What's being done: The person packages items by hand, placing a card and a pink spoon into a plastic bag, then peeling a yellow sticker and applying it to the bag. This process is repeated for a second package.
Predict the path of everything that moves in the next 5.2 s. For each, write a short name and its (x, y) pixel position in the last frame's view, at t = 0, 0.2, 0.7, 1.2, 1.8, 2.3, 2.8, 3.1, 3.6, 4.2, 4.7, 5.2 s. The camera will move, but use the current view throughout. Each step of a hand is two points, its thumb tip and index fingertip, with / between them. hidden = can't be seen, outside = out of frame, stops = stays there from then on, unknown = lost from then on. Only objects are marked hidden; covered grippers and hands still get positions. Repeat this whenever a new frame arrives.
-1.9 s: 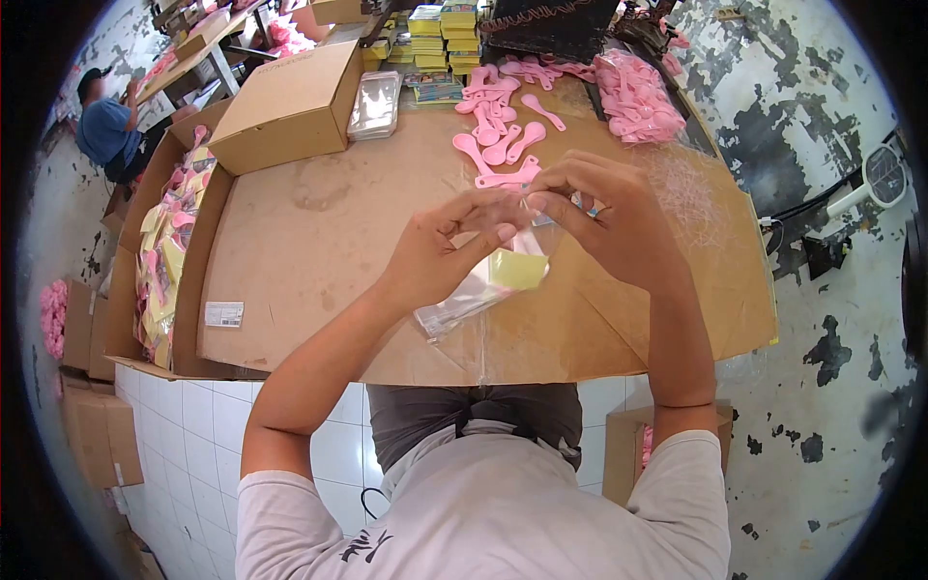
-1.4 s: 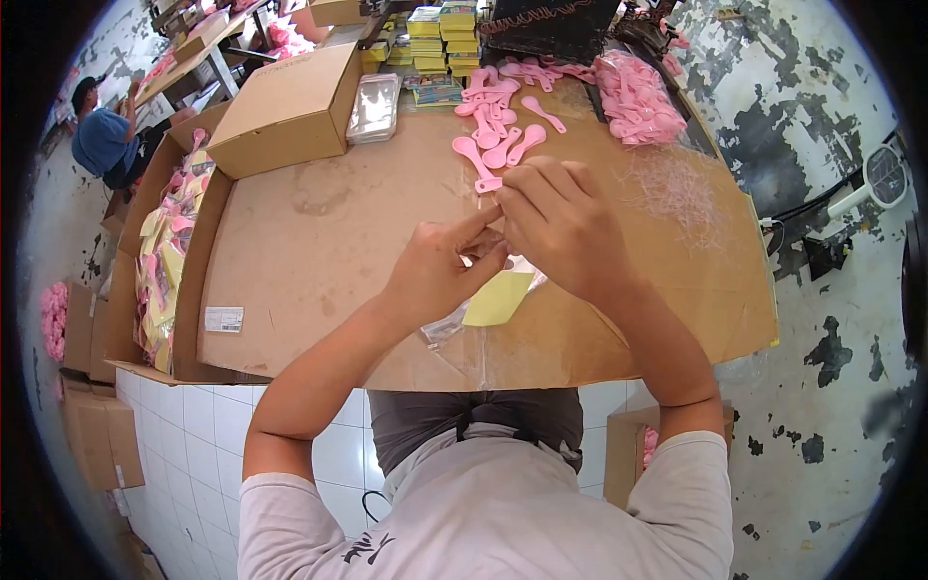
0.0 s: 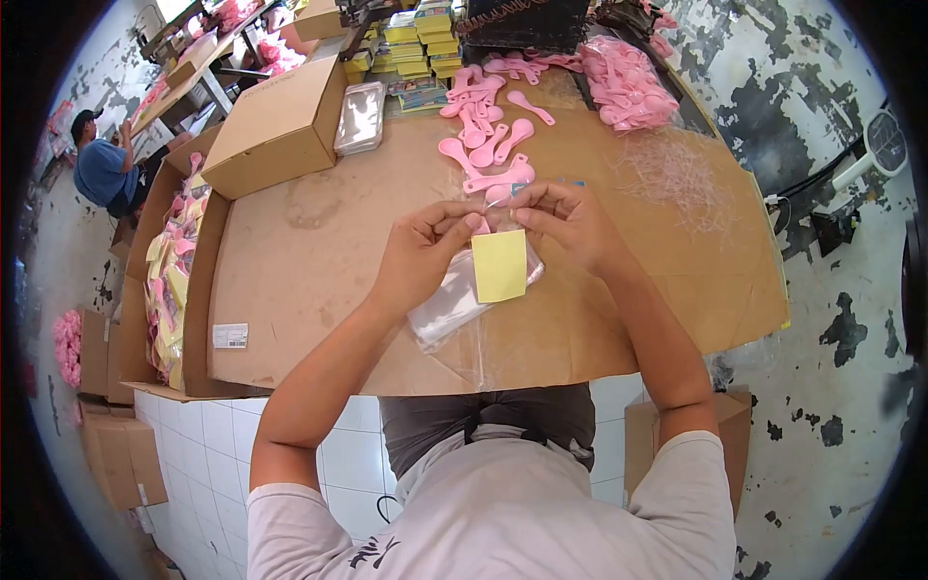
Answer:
clear packet with card and pink spoon: (499, 262) (503, 264) (506, 265) (504, 256) (232, 218) hidden hidden hidden hidden hidden hidden hidden
blue picture card with yellow back: hidden hidden hidden (551, 192) (546, 202) (550, 204) (503, 266) (508, 244) (529, 207) (484, 250) (465, 243) (482, 260)
clear plastic bag: hidden hidden hidden hidden (468, 285) (477, 282) (459, 281) (444, 257) (463, 265) (474, 267) (467, 244) (479, 264)
pink plastic spoon: (499, 178) (499, 178) (499, 178) (499, 178) (499, 178) (499, 178) (499, 178) (499, 178) (499, 178) (499, 178) (512, 183) (528, 188)
left hand: (477, 221)/(485, 211) (478, 221)/(488, 209) (477, 224)/(488, 215) (478, 227)/(486, 207) (204, 250)/(224, 213) (482, 257)/(472, 238) (472, 241)/(468, 235) (445, 204)/(445, 196) (477, 220)/(473, 192) (490, 243)/(493, 205) (469, 216)/(467, 188) (495, 237)/(496, 206)
right hand: (520, 219)/(511, 204) (526, 216)/(517, 204) (533, 223)/(521, 220) (523, 245)/(505, 205) (560, 196)/(560, 174) (563, 193)/(570, 175) (522, 249)/(518, 240) (529, 230)/(525, 223) (551, 196)/(546, 181) (508, 216)/(504, 213) (481, 185)/(465, 152) (549, 155)/(548, 129)

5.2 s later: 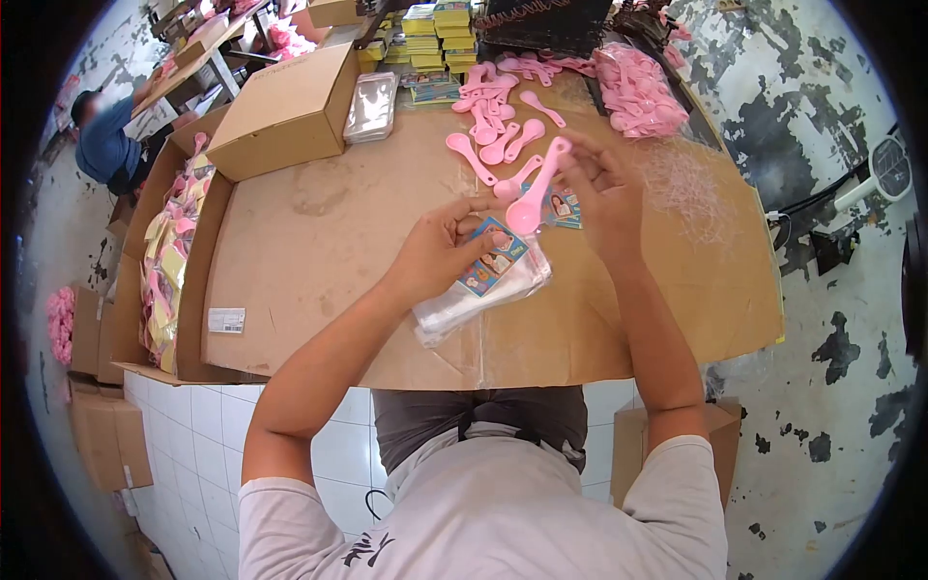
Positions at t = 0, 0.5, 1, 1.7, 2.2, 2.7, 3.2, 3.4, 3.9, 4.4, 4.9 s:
blue picture card with yellow back: (490, 257) (490, 264) (535, 245) (500, 284) (498, 275) (505, 261) (511, 243) (512, 246) (516, 258) (516, 251) (487, 243)
clear plastic bag: (486, 261) (489, 264) (536, 239) (502, 276) (499, 265) (504, 255) (511, 243) (510, 247) (514, 259) (513, 254) (483, 246)
pink plastic spoon: (538, 188) (487, 265) (533, 249) hidden hidden hidden (513, 278) (511, 286) (517, 294) (518, 291) (490, 290)
left hand: (505, 235)/(507, 204) (496, 230)/(508, 209) (498, 241)/(505, 184) (499, 239)/(501, 200) (492, 225)/(507, 197) (487, 213)/(493, 184) (489, 212)/(497, 201) (490, 212)/(499, 200) (489, 223)/(499, 213) (489, 223)/(502, 209) (458, 231)/(464, 214)
right hand: (564, 157)/(564, 131) (549, 191)/(532, 169) (560, 189)/(556, 177) (515, 218)/(514, 203) (653, 177)/(646, 188) (613, 184)/(611, 155) (532, 213)/(520, 195) (538, 212)/(528, 200) (546, 215)/(535, 214) (538, 224)/(528, 202) (539, 217)/(529, 195)

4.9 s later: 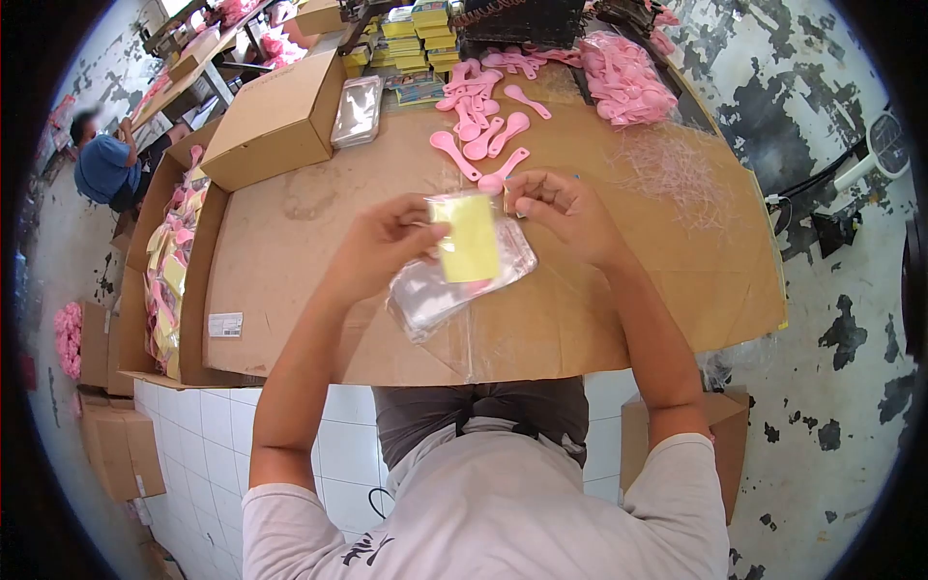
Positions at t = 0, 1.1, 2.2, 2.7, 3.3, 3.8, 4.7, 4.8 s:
blue picture card with yellow back: hidden (539, 194) (488, 238) (455, 247) (461, 245) (478, 265) (472, 246) (471, 248)
clear plastic bag: (458, 287) (459, 271) (467, 262) (449, 253) (454, 252) (471, 265) (459, 251) (469, 256)
pink plastic spoon: (503, 171) (503, 171) (503, 171) (498, 176) (517, 191) (487, 253) (477, 246) (493, 260)
left hand: (437, 227)/(444, 210) (464, 237)/(458, 231) (482, 236)/(488, 206) (462, 213)/(465, 190) (469, 218)/(473, 196) (488, 240)/(499, 222) (462, 217)/(484, 201) (454, 205)/(467, 175)
right hand: (518, 209)/(507, 188) (559, 184)/(563, 173) (500, 209)/(490, 189) (523, 165)/(509, 153) (551, 175)/(542, 183) (503, 199)/(466, 180) (495, 211)/(494, 202) (514, 205)/(511, 193)

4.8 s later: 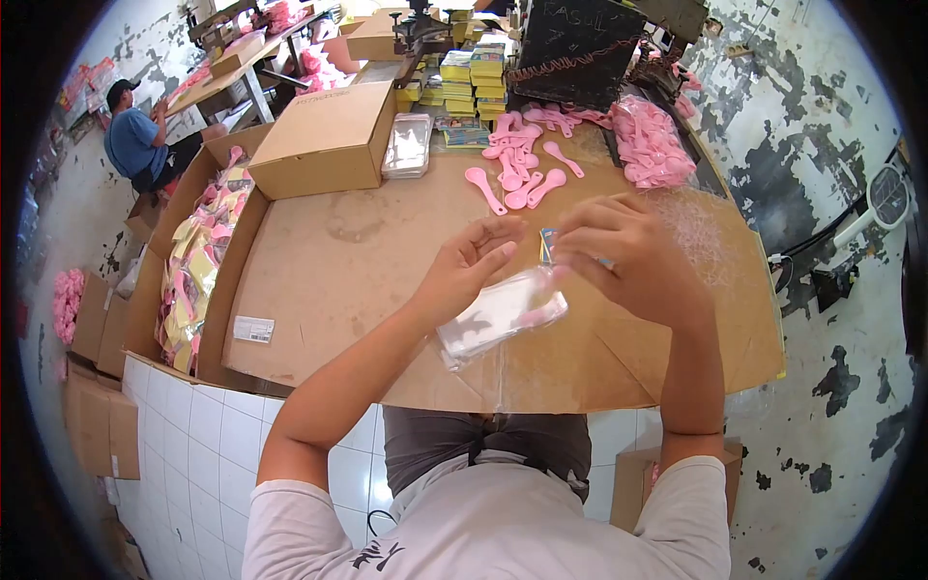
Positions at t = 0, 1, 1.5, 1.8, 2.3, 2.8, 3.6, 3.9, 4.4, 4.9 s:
blue picture card with yellow back: (528, 288) (524, 307) (514, 322) (520, 323) (526, 335) (525, 301) (531, 288) (534, 291) (533, 294) (532, 283)
clear plastic bag: (542, 293) (525, 295) (523, 312) (531, 314) (537, 325) (531, 293) (540, 285) (543, 289) (543, 295) (542, 287)
pink plastic spoon: (545, 300) (512, 339) (496, 352) (511, 354) (514, 363) (528, 331) (533, 317) (537, 319) (536, 328) (534, 320)
left hand: (510, 249)/(520, 223) (526, 262)/(529, 232) (526, 281)/(528, 249) (531, 278)/(532, 251) (530, 289)/(534, 258) (517, 258)/(517, 236) (518, 253)/(521, 245) (517, 256)/(524, 246) (517, 261)/(523, 254) (516, 258)/(522, 243)
right hand: (572, 255)/(571, 246) (551, 229)/(552, 212) (567, 219)/(570, 213) (614, 254)/(616, 246) (549, 261)/(553, 253) (701, 222)/(702, 204) (547, 260)/(541, 249) (553, 259)/(546, 255) (554, 266)/(548, 262) (549, 279)/(540, 252)

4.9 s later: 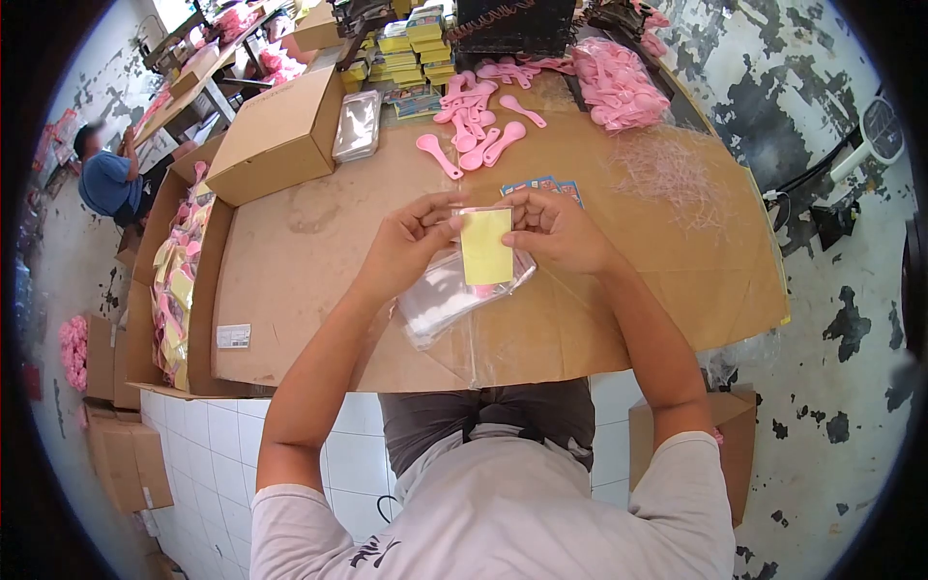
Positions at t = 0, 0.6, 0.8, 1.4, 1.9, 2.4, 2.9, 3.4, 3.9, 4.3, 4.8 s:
clear plastic bag: (487, 251) (167, 261) hidden hidden hidden hidden hidden hidden hidden hidden hidden
pink plastic spoon: (483, 289) (165, 258) hidden hidden hidden hidden hidden hidden hidden hidden hidden
blue picture card with yellow back: (534, 188) (532, 200) (536, 197) (547, 183) (515, 203) (483, 229) (452, 253) (459, 259) stops
clear plastic bag: hidden (464, 285) (464, 285) (461, 274) (457, 263) (463, 259) (451, 257) (459, 262) (461, 270) (465, 265) (457, 258)
pink plastic spoon: hidden (504, 141) (504, 141) (504, 141) (504, 141) (504, 141) (499, 142) (520, 190) (463, 273) (477, 271) (479, 272)
left hand: (463, 222)/(471, 205) (261, 233)/(281, 208) (423, 250)/(419, 222) (457, 232)/(455, 221) (464, 223)/(457, 198) (477, 241)/(478, 209) (462, 228)/(463, 203) (476, 237)/(477, 215) (473, 237)/(482, 216) (469, 235)/(478, 200) (488, 247)/(486, 205)
right hand: (506, 240)/(492, 212) (546, 196)/(547, 174) (547, 194)/(549, 172) (558, 179)/(559, 170) (530, 203)/(525, 181) (507, 214)/(504, 196) (504, 158)/(493, 147) (533, 152)/(530, 135) (502, 203)/(488, 190) (509, 228)/(493, 212) (495, 220)/(492, 200)

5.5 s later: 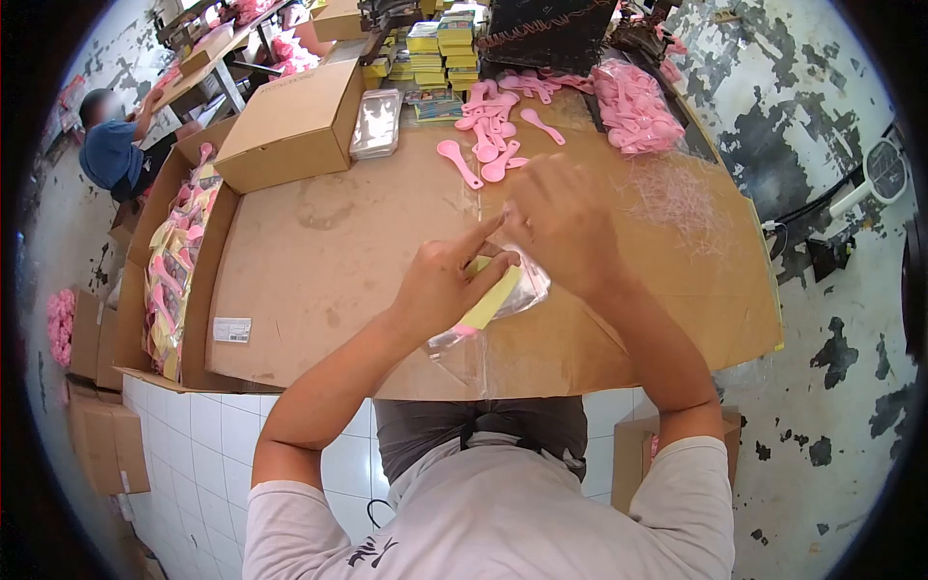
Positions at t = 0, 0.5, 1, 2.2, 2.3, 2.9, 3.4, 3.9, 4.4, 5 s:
blue picture card with yellow back: (489, 293) (485, 281) (503, 272) (515, 267) (513, 263) (153, 231) hidden hidden hidden hidden
clear plastic bag: (487, 287) (485, 275) (503, 272) (515, 270) (513, 266) (153, 231) hidden hidden hidden hidden
pink plastic spoon: (465, 328) (489, 317) (508, 309) (518, 305) (517, 302) hidden hidden hidden hidden hidden
blue picture card with yellow back: (562, 214) (562, 214) (562, 214) (562, 214) (562, 214) (562, 218) (568, 205) (547, 240) (543, 235) (488, 245)
clear plastic bag: hidden hidden hidden hidden hidden (482, 297) (485, 291) (459, 243) (477, 279) (480, 263)
left hand: (506, 263)/(503, 216) (495, 237)/(496, 215) (490, 232)/(496, 222) (489, 235)/(492, 222) (495, 243)/(498, 231) (342, 213)/(352, 192) (486, 259)/(478, 251) (458, 213)/(458, 198) (497, 249)/(490, 213) (483, 233)/(480, 205)
right hand: (514, 212)/(519, 192) (692, 189)/(694, 170) (522, 242)/(514, 231) (529, 270)/(516, 231) (528, 265)/(516, 229) (573, 212)/(573, 189) (574, 205)/(572, 197) (546, 237)/(542, 228) (550, 227)/(548, 198) (515, 226)/(508, 221)

